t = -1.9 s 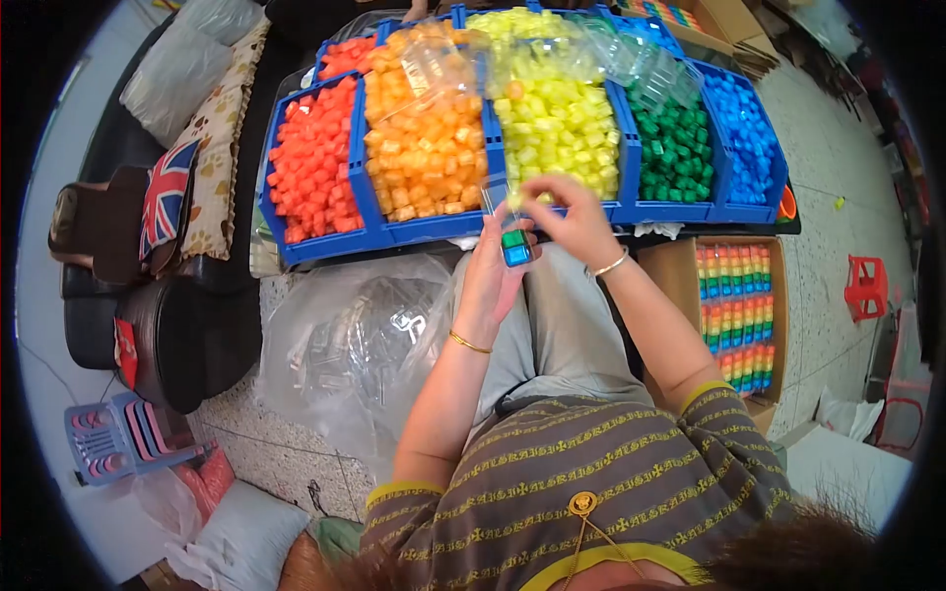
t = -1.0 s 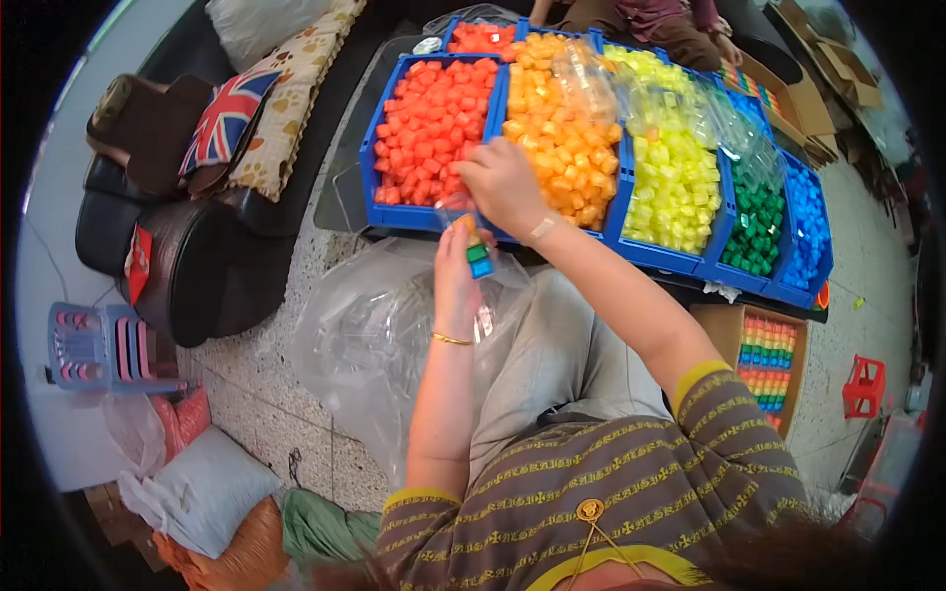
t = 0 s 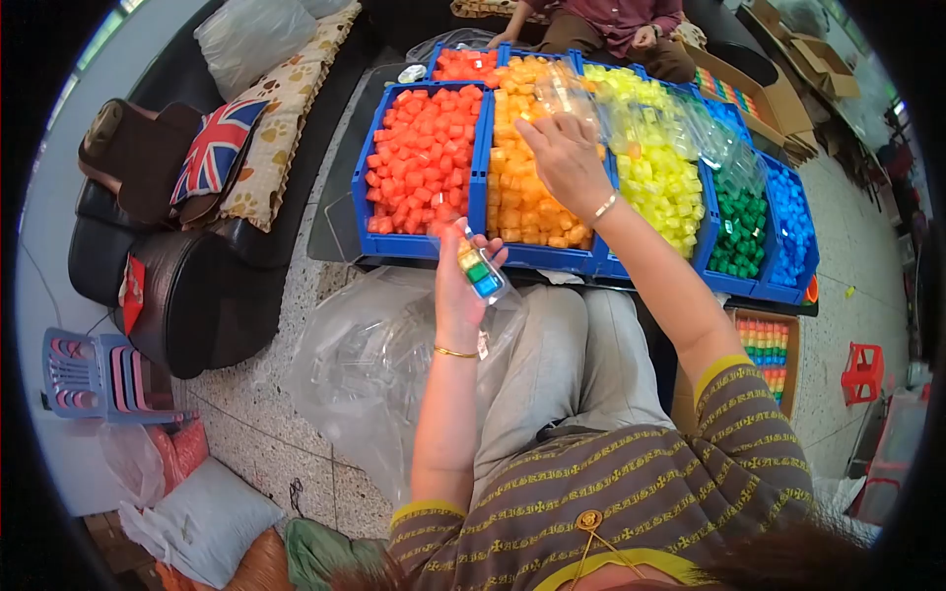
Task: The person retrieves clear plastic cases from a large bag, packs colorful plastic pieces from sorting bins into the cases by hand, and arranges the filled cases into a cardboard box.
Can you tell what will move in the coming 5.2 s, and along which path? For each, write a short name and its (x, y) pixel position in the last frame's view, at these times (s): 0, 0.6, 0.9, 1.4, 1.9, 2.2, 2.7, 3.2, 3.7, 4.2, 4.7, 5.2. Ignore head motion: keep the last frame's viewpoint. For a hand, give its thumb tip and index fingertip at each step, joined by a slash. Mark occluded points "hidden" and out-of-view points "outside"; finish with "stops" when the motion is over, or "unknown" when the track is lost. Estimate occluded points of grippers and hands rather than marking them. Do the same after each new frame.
clear plastic case: (476, 264) (456, 257) (451, 260) (479, 265) (488, 260) (538, 282) (605, 286) (655, 283) (693, 291) (704, 285) (723, 302) (730, 290)
clear plastic case: (566, 100) (453, 242) (446, 247) (475, 252) (490, 243) (545, 271) (626, 272) (677, 274) (714, 297) (727, 288) (744, 300) (746, 284)
yellow plastic piece: (470, 260) (449, 251) (443, 252) hidden hidden hidden hidden hidden hidden hidden hidden hidden
red plastic piece: hidden hidden (445, 128) (456, 224) (476, 219) (519, 243) (610, 240) (663, 239) (707, 261) (715, 255) (732, 269) (736, 253)
orange plastic piece: hidden hidden hidden hidden (513, 166) (542, 251) (613, 254) (663, 253) (702, 274) (713, 267) (731, 282) (736, 265)
yellow plastic piece: hidden hidden hidden hidden hidden hidden (661, 195) (679, 266) (698, 286) (710, 278) (730, 291) (736, 277)
green plastic piece: hidden hidden hidden hidden hidden hidden hidden hidden (748, 234) (760, 257) (728, 304) (736, 290)
blue plastic piece: hidden hidden hidden hidden hidden hidden hidden hidden hidden hidden (795, 286) (763, 293)
left hand: (445, 232)/(466, 220) (413, 232)/(435, 208) (422, 231)/(437, 214) (454, 226)/(474, 215) (462, 223)/(486, 218) (522, 239)/(544, 232) (599, 245)/(616, 247) (655, 241)/(667, 240) (704, 267)/(709, 260) (714, 261)/(716, 257) (733, 282)/(732, 274) (743, 274)/(738, 264)
right hand: (542, 157)/(519, 126) (452, 192)/(448, 183) (447, 145)/(447, 127) (481, 223)/(480, 214) (503, 171)/(500, 158) (558, 254)/(550, 241) (653, 214)/(654, 195) (680, 274)/(684, 264) (736, 244)/(737, 243) (754, 271)/(759, 266) (789, 284)/(793, 281) (774, 291)/(774, 287)

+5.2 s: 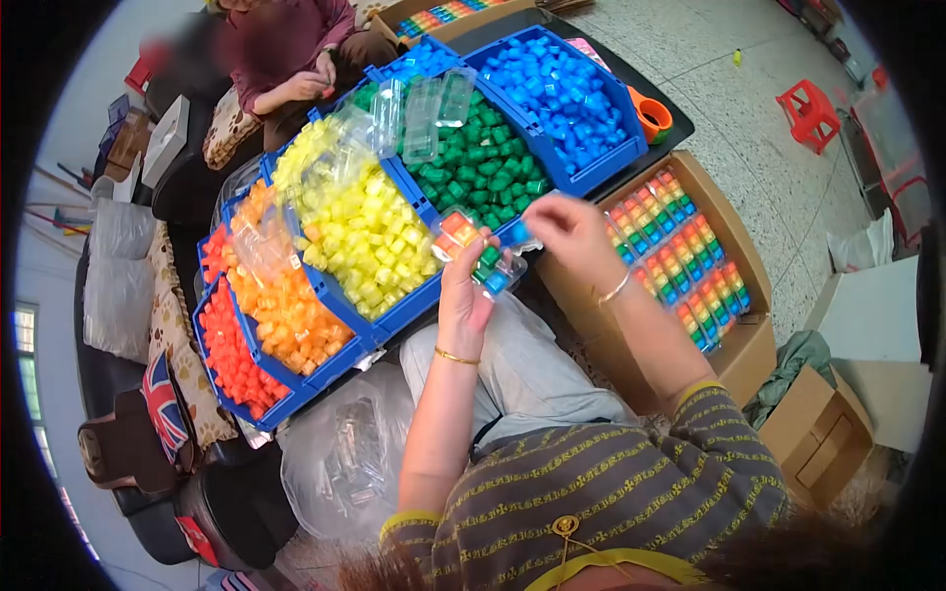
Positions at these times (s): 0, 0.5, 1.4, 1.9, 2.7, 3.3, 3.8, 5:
clear plastic case: (479, 266) (464, 264) (451, 247) (457, 245) (472, 272) (442, 311) (388, 372) (319, 448)
clear plastic case: (480, 253) (463, 253) (450, 240) (458, 238) (472, 264) (440, 305) (386, 366) (315, 444)
clear plastic case: (455, 99) (449, 104) (451, 227) (460, 223) (470, 251) (427, 298) (370, 368) (297, 450)
clear plastic case: hidden hidden (461, 223) (478, 94) (488, 75) stops
blue plastic piece: (520, 232) (487, 274) (480, 262) (479, 255) hidden hidden hidden hidden
blue plastic piece: hidden hidden hidden hidden (494, 275) (456, 305) (408, 372) (329, 446)
green plastic piece: hidden hidden hidden hidden hidden (439, 301) (398, 364) (319, 441)
yellow plastic piece: hidden hidden hidden hidden hidden hidden (362, 288) (309, 438)
left hand: (476, 239)/(475, 226) (442, 238)/(458, 223) (458, 229)/(436, 204) (428, 220)/(442, 199) (447, 242)/(470, 228) (414, 283)/(433, 265) (365, 359)/(381, 337) (297, 448)/(298, 421)
right hand: (535, 216)/(533, 210) (462, 134)/(455, 115) (484, 253)/(485, 248) (505, 91)/(514, 98) (503, 241)/(495, 231) (445, 287)/(439, 282) (371, 295)/(360, 284) (271, 399)/(270, 399)

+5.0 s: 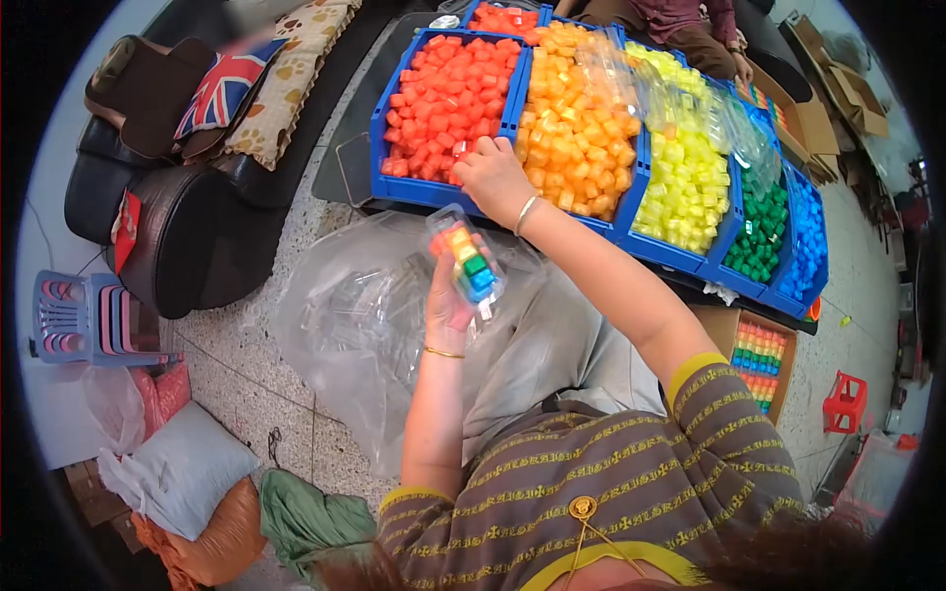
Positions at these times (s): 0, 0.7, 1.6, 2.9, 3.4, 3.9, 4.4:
clear plastic case: (464, 272) (570, 313) (723, 480) (733, 455) hidden hidden hidden
clear plastic case: (466, 264) (571, 306) (725, 479) (734, 453) hidden hidden hidden
clear plastic case: (466, 254) (571, 298) (726, 480) (736, 452) hidden hidden hidden
clear plastic case: (790, 191) (790, 191) (790, 191) (790, 191) (791, 185) (759, 296) (733, 277)
blue plastic piece: (482, 281) (571, 329) hidden hidden hidden hidden hidden
green plastic piece: (475, 266) (573, 310) hidden hidden hidden hidden hidden
yellow plastic piece: (466, 253) (572, 294) hidden hidden hidden hidden hidden
orange plastic piece: (458, 239) (571, 281) hidden hidden hidden hidden hidden
red plastic piece: (457, 165) (571, 266) hidden hidden hidden hidden hidden
left hand: (445, 249)/(464, 225) (543, 287)/(576, 269) (723, 460)/(743, 461) (724, 458)/(749, 447) (712, 348)/(737, 314) (757, 282)/(755, 273) (742, 281)/(742, 279)
right hand: (469, 177)/(467, 176) (563, 255)/(559, 226) (726, 485)/(734, 465) (745, 442)/(751, 436) (795, 204)/(807, 195) (784, 291)/(780, 285) (814, 267)/(822, 261)

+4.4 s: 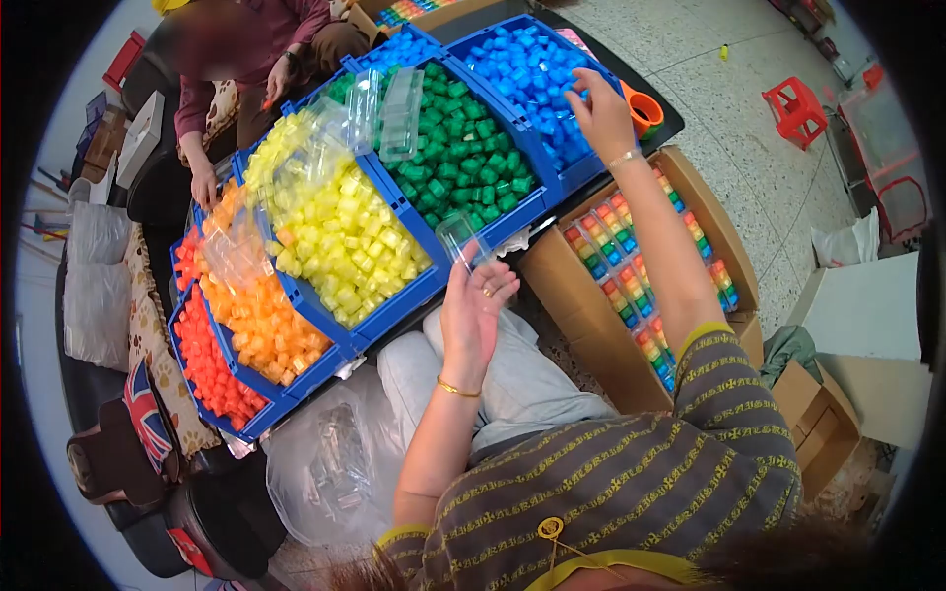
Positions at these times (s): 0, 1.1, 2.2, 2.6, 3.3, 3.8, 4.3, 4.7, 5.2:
clear plastic case: (467, 251) (415, 320) (328, 398) (318, 404) (307, 417) (281, 417) (296, 395) (297, 401) (286, 421)
clear plastic case: hidden hidden hidden hidden hidden hidden (224, 262) (233, 235) (245, 441)
blue plastic piece: (573, 86) (430, 352) (343, 425) (331, 430) (322, 444) (292, 439) (306, 421) (305, 423) (288, 438)
green plastic piece: hidden (423, 336) (333, 416) (320, 422) (312, 437) (282, 433) (294, 412) (293, 417) (277, 435)
yellow plastic piece: hidden (398, 263) (324, 408) (311, 415) (302, 429) (273, 426) (284, 405) (282, 411) (268, 432)
orange plastic piece: hidden hidden (295, 366) (290, 422) (292, 421) (263, 419) (274, 398) (273, 407) (271, 428)
red plastic piece: hidden hidden hidden hidden hidden (210, 378) (262, 389) (262, 402) hidden
left hand: (459, 263)/(475, 243) (407, 332)/(409, 300) (313, 412)/(318, 391) (294, 423)/(302, 396) (285, 427)/(295, 414) (255, 426)/(253, 404) (252, 392)/(260, 376) (253, 401)/(257, 379) (239, 431)/(239, 402)
right hand: (565, 103)/(568, 85) (424, 269)/(404, 266) (304, 371)/(292, 364) (297, 416)/(290, 410) (241, 399)/(236, 397) (213, 380)/(210, 373) (231, 372)/(230, 361) (223, 227)/(238, 204) (252, 403)/(261, 414)

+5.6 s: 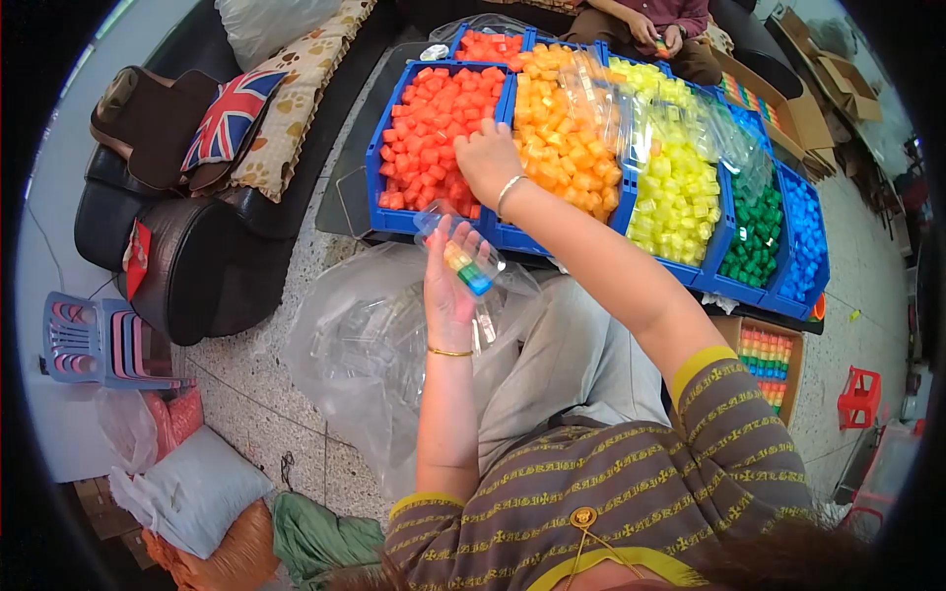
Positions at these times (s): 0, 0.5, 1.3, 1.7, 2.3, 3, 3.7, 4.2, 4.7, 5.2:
clear plastic case: (463, 266) (466, 257) (536, 277) (592, 293) (647, 302) (687, 295) (713, 292) (714, 285) stops
clear plastic case: (460, 248) (464, 244) (544, 261) (614, 278) (671, 286) (711, 284) (737, 279) stops
clear plastic case: hidden hidden hidden hidden hidden hidden (766, 179) (766, 179) (758, 175) (793, 165)
blue plastic piece: (479, 284) (480, 279) (544, 299) (596, 318) hidden hidden hidden hidden hidden hidden
green plastic piece: (469, 273) (472, 267) (540, 284) (594, 304) hidden hidden hidden hidden hidden hidden
red plastic piece: (460, 146) (468, 183) (533, 221) (599, 241) (660, 248) (700, 251) (725, 247) (727, 238) (719, 238) (719, 240)
orange plastic piece: hidden hidden (547, 238) (601, 257) (660, 261) (699, 263) (724, 261) (727, 251) stops
yellow plastic piece: hidden hidden hidden (657, 205) (675, 278) (699, 274) (724, 274) (727, 262) stops
blue plastic piece: hidden hidden hidden hidden hidden hidden (805, 263) (743, 291) (717, 295) (720, 292)
left hand: (432, 233)/(449, 218) (438, 226)/(461, 212) (520, 228)/(547, 225) (584, 250)/(605, 247) (654, 262)/(662, 261) (700, 269)/(700, 261) (728, 274)/(727, 263) (731, 263)/(729, 253) stops
right hand: (472, 155)/(470, 150) (473, 185)/(480, 173) (561, 244)/(561, 235) (664, 222)/(658, 209) (680, 293)/(683, 285) (731, 296)/(736, 286) (798, 272)/(804, 262) (749, 292)/(751, 287) (763, 165)/(775, 167) (797, 181)/(800, 185)

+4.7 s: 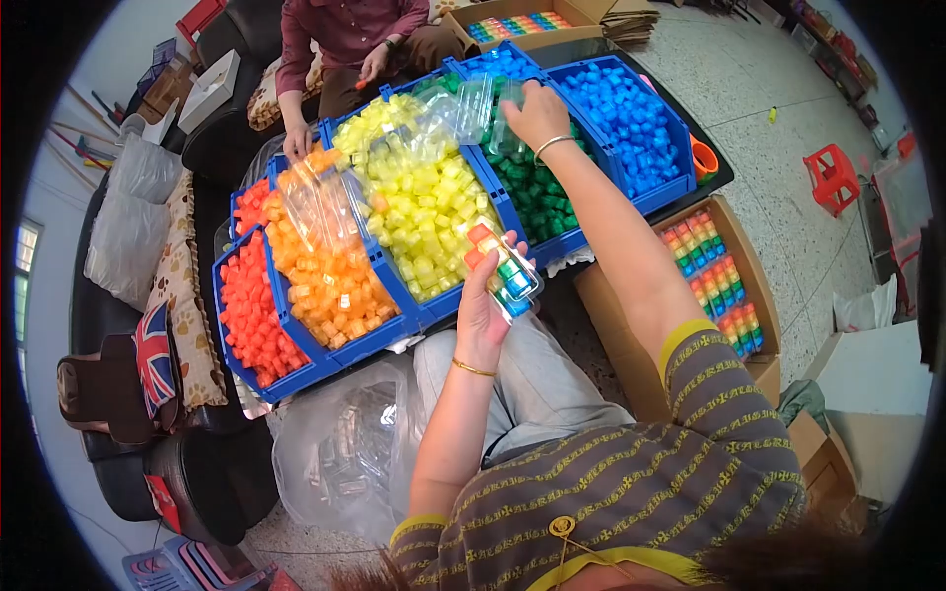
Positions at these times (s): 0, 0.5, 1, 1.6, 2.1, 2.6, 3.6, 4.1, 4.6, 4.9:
clear plastic case: (501, 282) (509, 277) (500, 274) (509, 289) (518, 275) (523, 265) (531, 273) (545, 286) (530, 294) (502, 307)
clear plastic case: (503, 263) (508, 262) (498, 263) (510, 279) (520, 265) (525, 257) (534, 263) (546, 275) (530, 284) (504, 295)
clear plastic case: (508, 115) (538, 68) (503, 229) (513, 260) (519, 254) (525, 246) (534, 246) (544, 259) (533, 267) (505, 278)
clear plastic case: (507, 123) (532, 128) stops
blue plastic piece: hidden hidden hidden hidden hidden hidden (630, 108) (553, 269) (539, 277) (519, 306)
green plastic piece: hidden hidden hidden hidden hidden hidden hidden hidden (546, 233) (511, 291)
left hand: (492, 251)/(501, 234) (496, 245)/(505, 230) (475, 245)/(488, 222) (496, 263)/(499, 242) (529, 259)/(501, 225) (538, 249)/(503, 214) (515, 236)/(526, 219) (533, 251)/(543, 235) (513, 260)/(527, 244) (482, 277)/(503, 262)
right hand: (501, 104)/(521, 90) (552, 80)/(564, 78) (542, 216)/(519, 223) (531, 273)/(538, 260) (542, 280)/(544, 274) (550, 266)/(547, 263) (624, 115)/(628, 107) (590, 220)/(586, 214) (558, 234)/(553, 221) (519, 266)/(514, 260)

